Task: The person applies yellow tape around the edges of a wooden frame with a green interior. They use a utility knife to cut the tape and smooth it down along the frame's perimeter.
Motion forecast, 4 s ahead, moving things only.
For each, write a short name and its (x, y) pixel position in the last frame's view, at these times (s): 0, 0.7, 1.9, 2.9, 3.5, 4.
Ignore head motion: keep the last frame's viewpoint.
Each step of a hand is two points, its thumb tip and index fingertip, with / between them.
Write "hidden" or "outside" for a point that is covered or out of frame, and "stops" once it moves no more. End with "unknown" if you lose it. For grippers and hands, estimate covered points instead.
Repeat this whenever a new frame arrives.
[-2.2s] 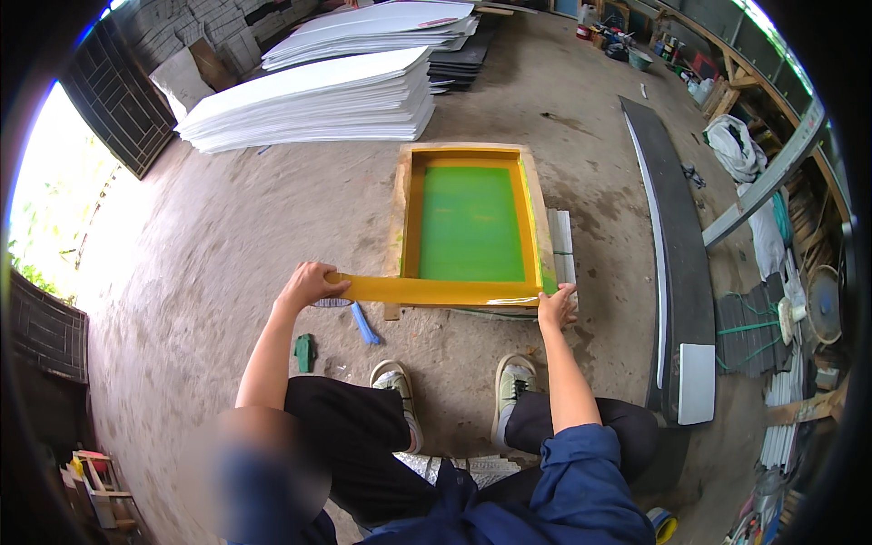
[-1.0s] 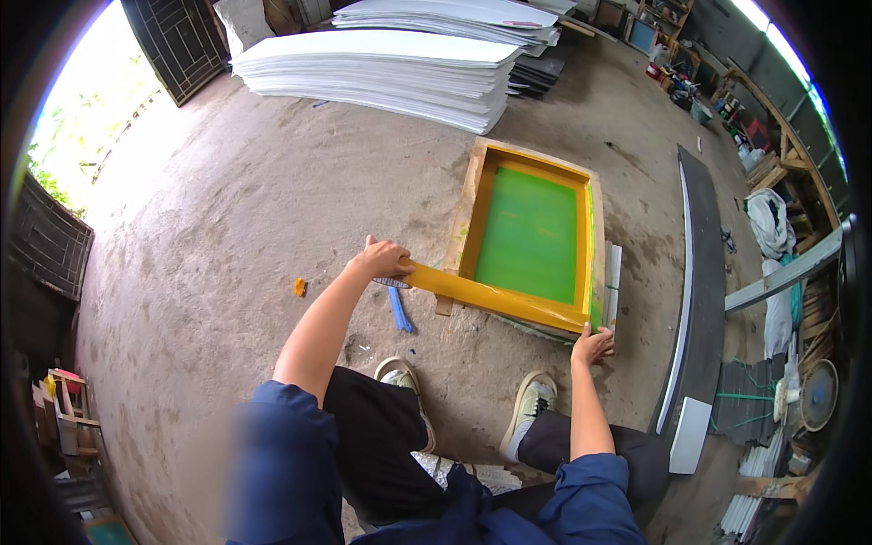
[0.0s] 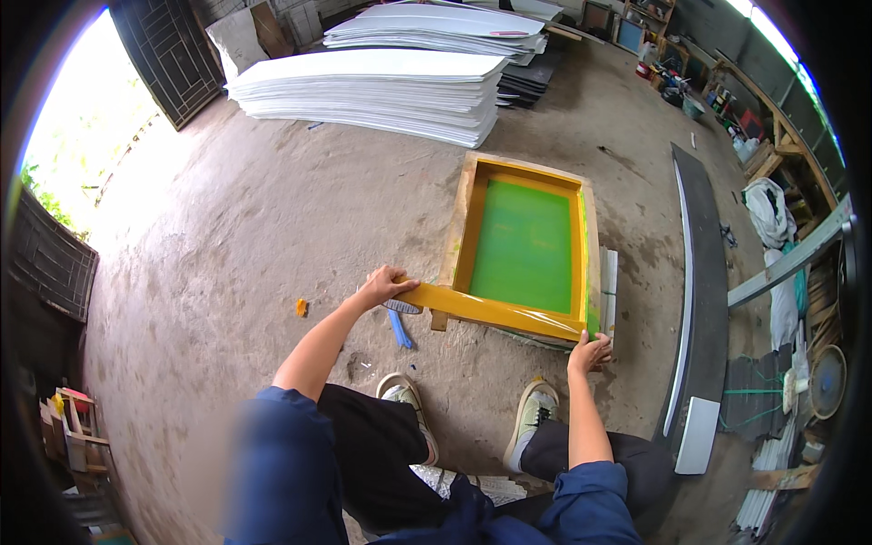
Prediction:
roll of yellow tape: (401, 297) (405, 295) (421, 300) (407, 306) stops
strip of yellow tape: (496, 312) (497, 314) (513, 318) stops
blue utility knife: (399, 330) (399, 330) (399, 330) (399, 311) (427, 311) (456, 342)
left hand: (420, 282)/(398, 289) (417, 288)/(417, 289) (450, 299)/(418, 278) (341, 342)/(335, 337) (344, 291)/(341, 282) (434, 316)/(447, 293)
right hand: (584, 333)/(598, 336) (585, 332)/(598, 335) (587, 332)/(600, 336) (402, 328)/(400, 316) (413, 315)/(425, 305) (451, 320)/(463, 318)

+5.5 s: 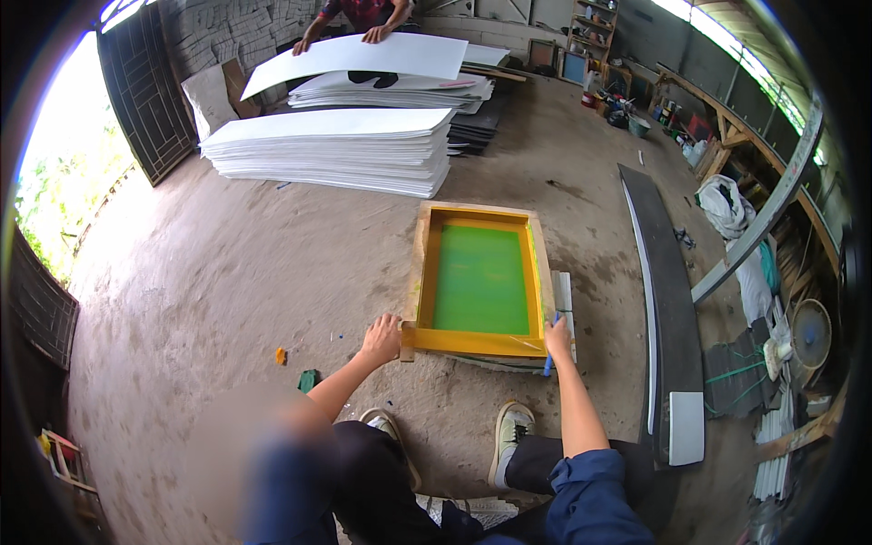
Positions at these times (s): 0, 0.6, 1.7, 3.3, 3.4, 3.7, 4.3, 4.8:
roll of yellow tape: (391, 335) (381, 341) (333, 357) (344, 364) stops
strip of yellow tape: (478, 343) (474, 347) (493, 349) (479, 351) (480, 351) (488, 341) (509, 256) (499, 259)
blue utility knife: (552, 346) (559, 346) (375, 354) (387, 373) stops
left hand: (399, 339)/(400, 322) (387, 334)/(382, 329) (346, 366)/(339, 358) (419, 337)/(412, 332) (419, 337)/(411, 332) (429, 330)/(421, 322) (413, 254)/(405, 240) (393, 250)/(385, 240)
right hand: (542, 321)/(554, 321) (539, 349)/(558, 345) (375, 364)/(383, 348) (540, 349)/(543, 344) (540, 350)/(543, 345) (550, 339)/(553, 335) (607, 258)/(612, 256) (601, 253)/(604, 249)

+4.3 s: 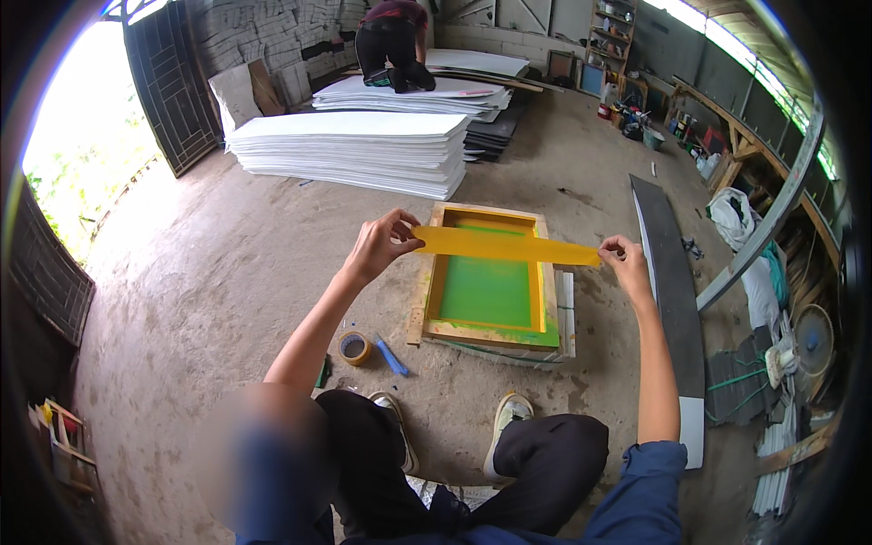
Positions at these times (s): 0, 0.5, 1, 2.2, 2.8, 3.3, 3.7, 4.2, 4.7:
strip of yellow tape: (507, 247) (497, 248) (501, 263) (481, 334) (482, 337) (481, 340) (481, 340) (482, 343) (483, 332)
left hand: (421, 241)/(414, 228) (404, 237)/(398, 228) (412, 248)/(404, 245) (422, 308)/(425, 309) (428, 318)/(427, 316) (427, 322)/(429, 320) (427, 330)/(429, 328) (424, 332)/(425, 326) (446, 315)/(443, 305)
right hand: (599, 253)/(604, 252) (592, 247)/(595, 244) (591, 259)/(594, 256) (550, 337)/(551, 334) (549, 343)/(549, 344) (550, 348)/(550, 348) (548, 347)/(550, 346) (548, 349)/(548, 348) (531, 336)/(530, 325)

